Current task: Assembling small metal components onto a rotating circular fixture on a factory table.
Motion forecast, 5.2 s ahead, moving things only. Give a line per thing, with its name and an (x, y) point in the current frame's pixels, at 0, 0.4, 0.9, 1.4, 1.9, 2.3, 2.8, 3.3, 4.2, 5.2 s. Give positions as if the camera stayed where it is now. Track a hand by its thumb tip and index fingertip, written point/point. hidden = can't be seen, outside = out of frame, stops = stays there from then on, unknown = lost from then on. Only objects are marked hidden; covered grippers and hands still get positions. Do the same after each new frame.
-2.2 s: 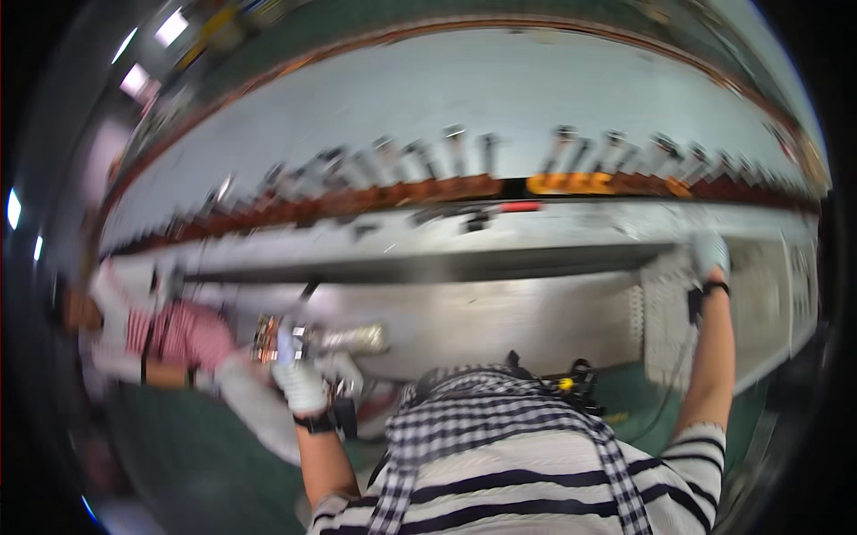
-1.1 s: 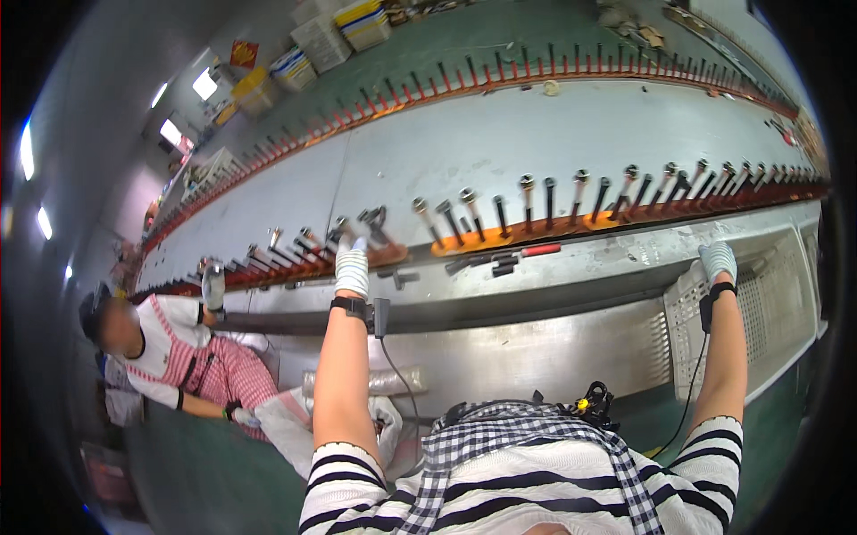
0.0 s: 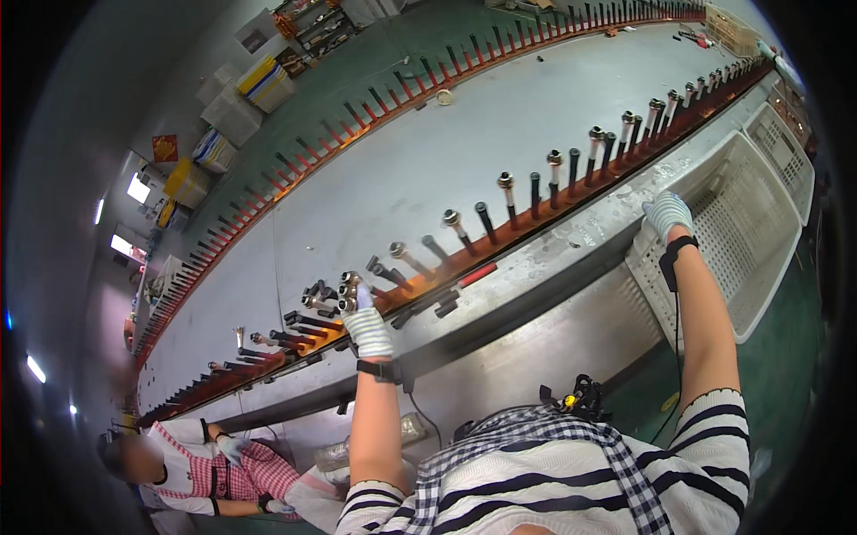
bunch of shiny metal tubes: (348, 290) (343, 295) (385, 281) (352, 253) (427, 242) (463, 232) (469, 234) (464, 228) (377, 290) hidden
left hand: (357, 285)/(352, 280) (361, 285)/(350, 274) (403, 275)/(391, 257) (378, 246)/(371, 234) (452, 250)/(433, 236) (484, 245)/(479, 226) (499, 246)/(486, 223) (505, 243)/(493, 228) (412, 285)/(402, 277) (372, 496)/(376, 496)
right hand: (647, 205)/(661, 206) (650, 205)/(663, 207) (649, 203)/(662, 207) (648, 200)/(659, 206) (646, 198)/(658, 206) (649, 200)/(658, 207) (649, 200)/(658, 207) (649, 202)/(655, 209) (645, 207)/(654, 213) (568, 239)/(564, 211)

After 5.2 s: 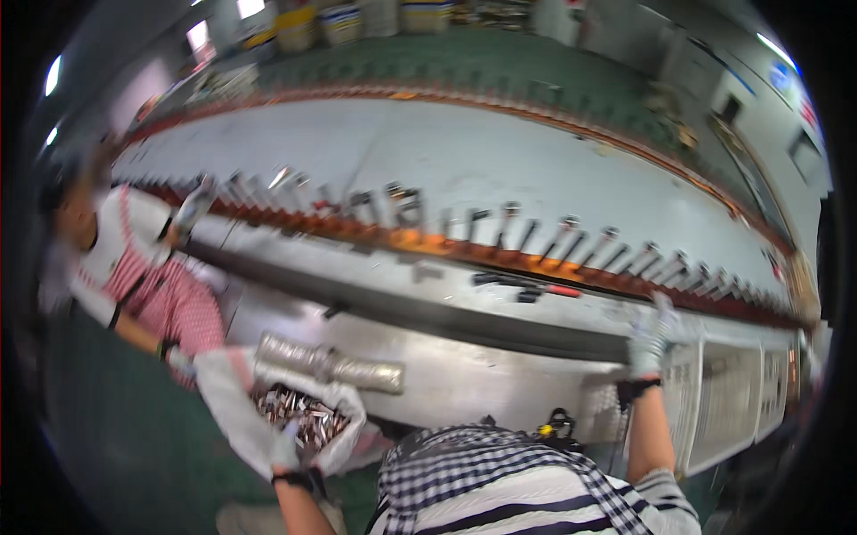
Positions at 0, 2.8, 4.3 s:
bunch of shiny metal tubes: hidden (718, 366) (698, 351)
left hand: (297, 421)/(295, 422) (572, 273)/(568, 245) (598, 271)/(594, 259)
right hand: (642, 315)/(656, 294) (714, 362)/(718, 359) (688, 348)/(684, 349)

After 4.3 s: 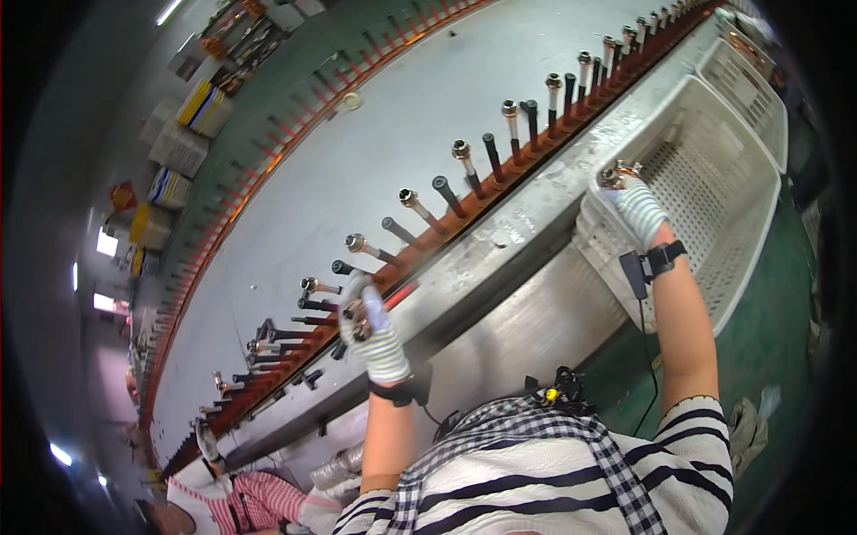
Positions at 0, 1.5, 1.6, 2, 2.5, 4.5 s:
bunch of shiny metal tubes: (358, 318) (401, 222) (376, 237) (426, 197) (469, 188) (351, 503)
left hand: (367, 291)/(360, 280) (432, 230)/(421, 214) (432, 230)/(421, 211) (469, 209)/(460, 191) (502, 213)/(497, 191) (349, 504)/(359, 498)
right hand: (604, 184)/(601, 188) (599, 173)/(596, 168) (597, 177)/(596, 176) (589, 176)/(583, 178) (599, 169)/(591, 168) (614, 129)/(618, 102)

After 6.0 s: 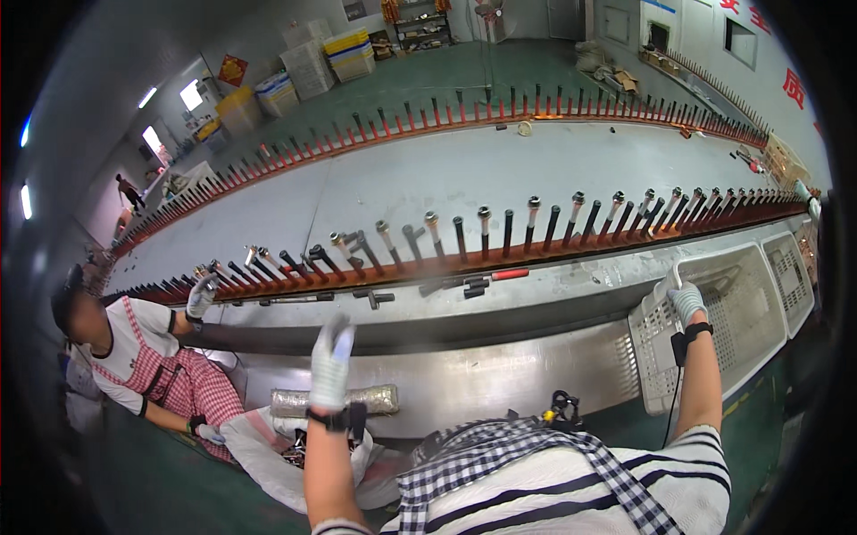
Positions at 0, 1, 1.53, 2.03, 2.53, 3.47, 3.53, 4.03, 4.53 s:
bunch of shiny metal tubes: hidden (345, 231) (375, 236) (305, 242) (340, 241) (435, 244) (433, 243) (465, 243) (490, 234)
left hand: (349, 331)/(343, 314) (353, 219)/(355, 223) (387, 235)/(383, 229) (337, 229)/(334, 227) (355, 242)/(350, 232) (444, 253)/(438, 243) (449, 256)/(444, 246) (475, 259)/(476, 240) (504, 261)/(508, 246)
right hand: (669, 297)/(678, 289) (664, 283)/(675, 279) (660, 272)/(672, 273) stops

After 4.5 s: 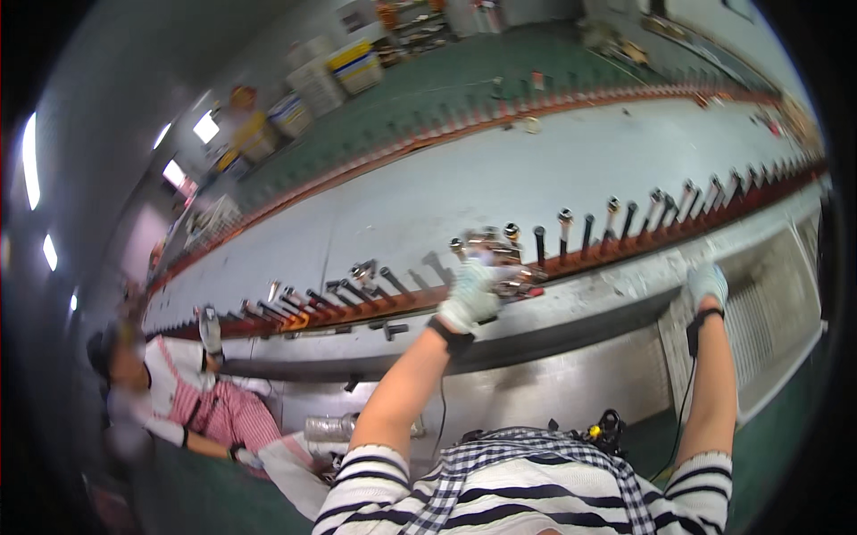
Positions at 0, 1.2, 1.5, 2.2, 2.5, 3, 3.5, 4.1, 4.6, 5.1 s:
bunch of shiny metal tubes: (493, 259) (330, 478) hidden hidden hidden hidden hidden hidden hidden hidden
bunch of shiny metal tubes: hidden hidden hidden (311, 293) (282, 283) (312, 291) (343, 279) (355, 270) (396, 255) (462, 257)
left hand: (510, 288)/(514, 269) (342, 468)/(350, 470) (368, 471)/(376, 478) (333, 280)/(334, 279) (303, 276)/(303, 282) (306, 286)/(305, 286) (346, 274)/(340, 272) (385, 263)/(378, 255) (414, 255)/(410, 248) (488, 264)/(485, 252)
right hand: (692, 269)/(702, 273) (695, 262)/(709, 265) (692, 260)/(707, 263) (692, 265)/(706, 270) (693, 262)/(706, 269) (676, 256)/(690, 260) (681, 257)/(694, 263) (689, 265)/(701, 271) stops

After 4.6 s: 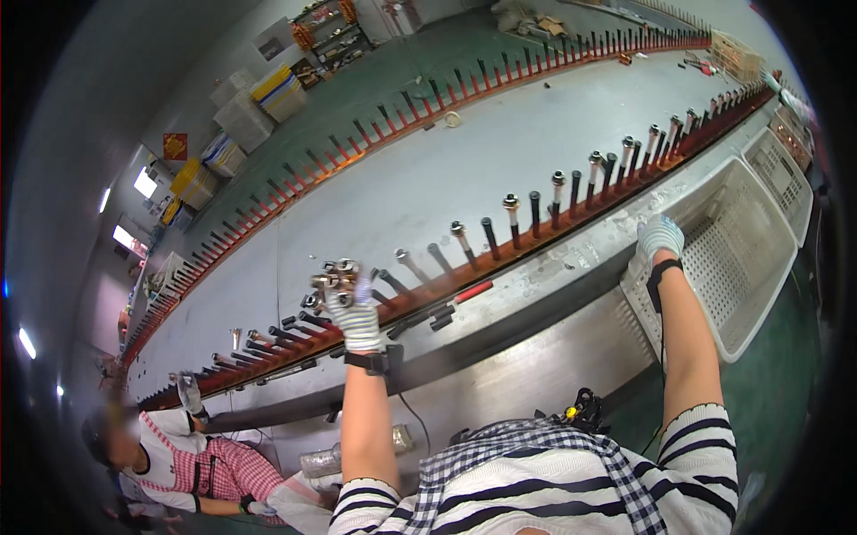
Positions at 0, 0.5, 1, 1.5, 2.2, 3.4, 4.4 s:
bunch of shiny metal tubes: (337, 282) (401, 270) (438, 256) (485, 246) (504, 232) (365, 507) hidden
left hand: (355, 278)/(349, 271) (429, 271)/(423, 259) (464, 265)/(460, 257) (498, 269)/(500, 262) (523, 256)/(526, 247) (351, 502)/(355, 500) (370, 289)/(363, 281)
right hand: (640, 219)/(652, 225) (638, 220)/(649, 225) (641, 220)/(646, 227) (636, 219)/(641, 226) (637, 219)/(644, 228) (643, 210)/(659, 207) (641, 219)/(650, 225)

